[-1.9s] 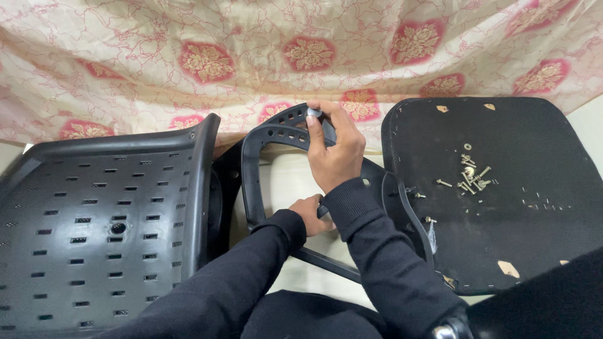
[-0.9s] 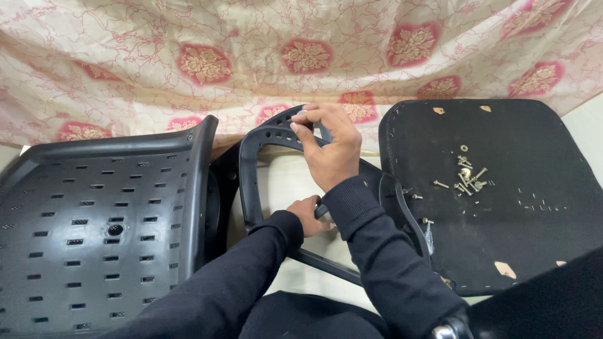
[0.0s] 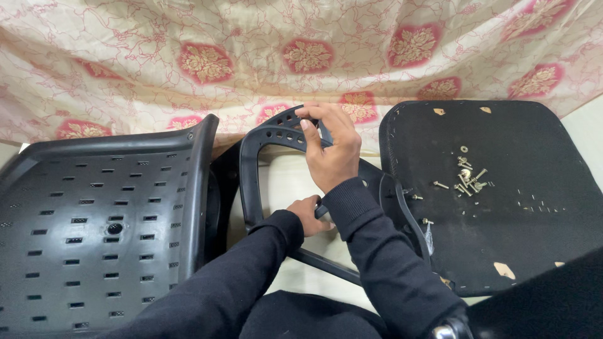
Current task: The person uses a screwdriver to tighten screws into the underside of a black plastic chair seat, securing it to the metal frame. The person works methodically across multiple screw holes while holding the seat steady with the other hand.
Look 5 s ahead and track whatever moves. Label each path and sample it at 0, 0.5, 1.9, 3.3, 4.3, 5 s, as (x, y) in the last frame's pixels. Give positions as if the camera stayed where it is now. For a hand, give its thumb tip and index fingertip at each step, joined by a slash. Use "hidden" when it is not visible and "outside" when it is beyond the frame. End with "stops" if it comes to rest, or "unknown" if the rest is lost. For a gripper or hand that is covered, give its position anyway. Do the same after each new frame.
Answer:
screwdriver with silver-capped handle: (308, 118) (307, 113) (296, 114) (304, 109) (305, 115) (290, 121)
left hand: (331, 228)/(317, 208) (320, 152)/(292, 125) (319, 152)/(311, 145) (319, 200)/(280, 166) stops
right hand: (305, 121)/(304, 111) (308, 118)/(309, 106) (294, 122)/(298, 104) (302, 116)/(300, 95) (293, 119)/(306, 113) (277, 130)/(283, 118)

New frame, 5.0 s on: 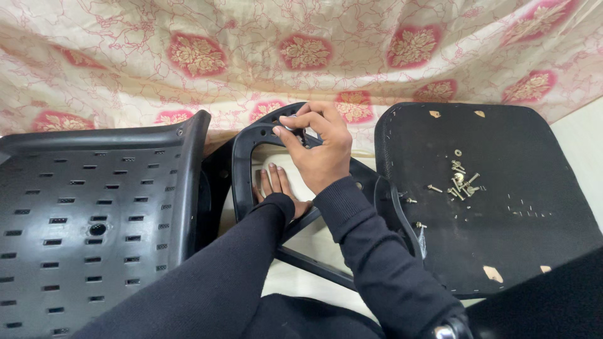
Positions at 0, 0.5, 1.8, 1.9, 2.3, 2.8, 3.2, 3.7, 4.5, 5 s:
screwdriver with silver-capped handle: (293, 123) (309, 110) (310, 110) (307, 112) (315, 106) (304, 110) (304, 118) (291, 115) (303, 105) (295, 109)
left hand: (315, 203)/(277, 168) (315, 203)/(277, 167) (315, 204)/(277, 167) (314, 205)/(278, 167) (315, 204)/(275, 165) (317, 201)/(275, 164) (315, 201)/(275, 164) (317, 199)/(276, 163) (313, 206)/(277, 164) (312, 117)/(303, 98)
right hand: (279, 131)/(286, 120) (307, 113)/(307, 100) (295, 121)/(309, 113) (295, 120)/(308, 114) (309, 116)/(314, 107) (296, 122)/(302, 112) (288, 126)/(302, 121) (288, 126)/(293, 116) (306, 113)/(304, 96) (302, 117)/(298, 99)

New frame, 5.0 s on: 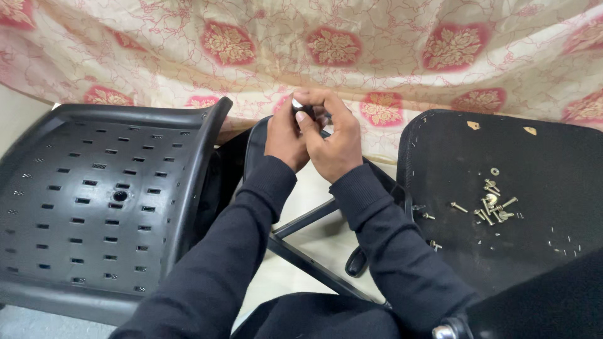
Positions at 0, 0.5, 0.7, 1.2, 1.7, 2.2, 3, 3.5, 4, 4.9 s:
screwdriver with silver-capped handle: (301, 108) (306, 104) (302, 107) (293, 114) (275, 133) (275, 141) (301, 127) (314, 122) (296, 127) (291, 133)
black plastic loop armrest: (253, 166) (253, 166) (251, 169) (250, 168) (261, 230) (258, 232) (272, 238) (253, 174) (249, 165) (269, 239)
left hand: (320, 117)/(314, 98) (328, 112)/(313, 106) (326, 113)/(307, 113) (306, 121)/(295, 81) (294, 121)/(267, 140) (293, 135)/(271, 144) (323, 138)/(311, 115) (334, 126)/(323, 95) (309, 127)/(305, 96) (300, 139)/(292, 113)
right hand: (303, 116)/(301, 99) (335, 112)/(333, 90) (320, 143)/(320, 112) (309, 142)/(310, 122) (289, 152)/(290, 133) (286, 158)/(290, 131) (308, 143)/(312, 123) (308, 137)/(321, 110) (304, 140)/(302, 122) (298, 147)/(296, 128)

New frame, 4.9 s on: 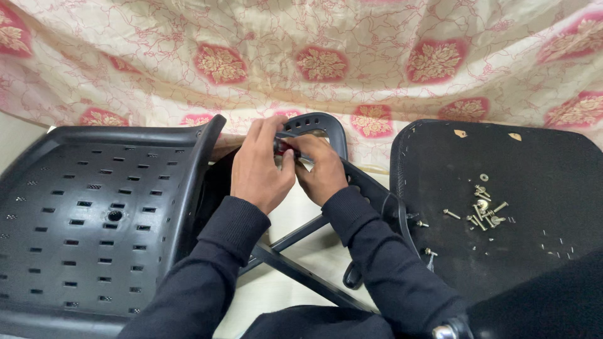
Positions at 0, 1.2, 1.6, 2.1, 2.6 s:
screwdriver with silver-capped handle: (281, 146) (280, 140) (293, 138) (283, 137) (285, 136)
black plastic loop armrest: (264, 251) (257, 244) stops
left hand: (289, 152)/(282, 127) (305, 137)/(272, 144) (290, 147)/(298, 127) (302, 126)/(273, 142) (301, 144)/(304, 117)
right hand: (290, 159)/(287, 140) (292, 157)/(300, 138) (294, 154)/(293, 132) (287, 166)/(295, 145) (295, 156)/(296, 132)

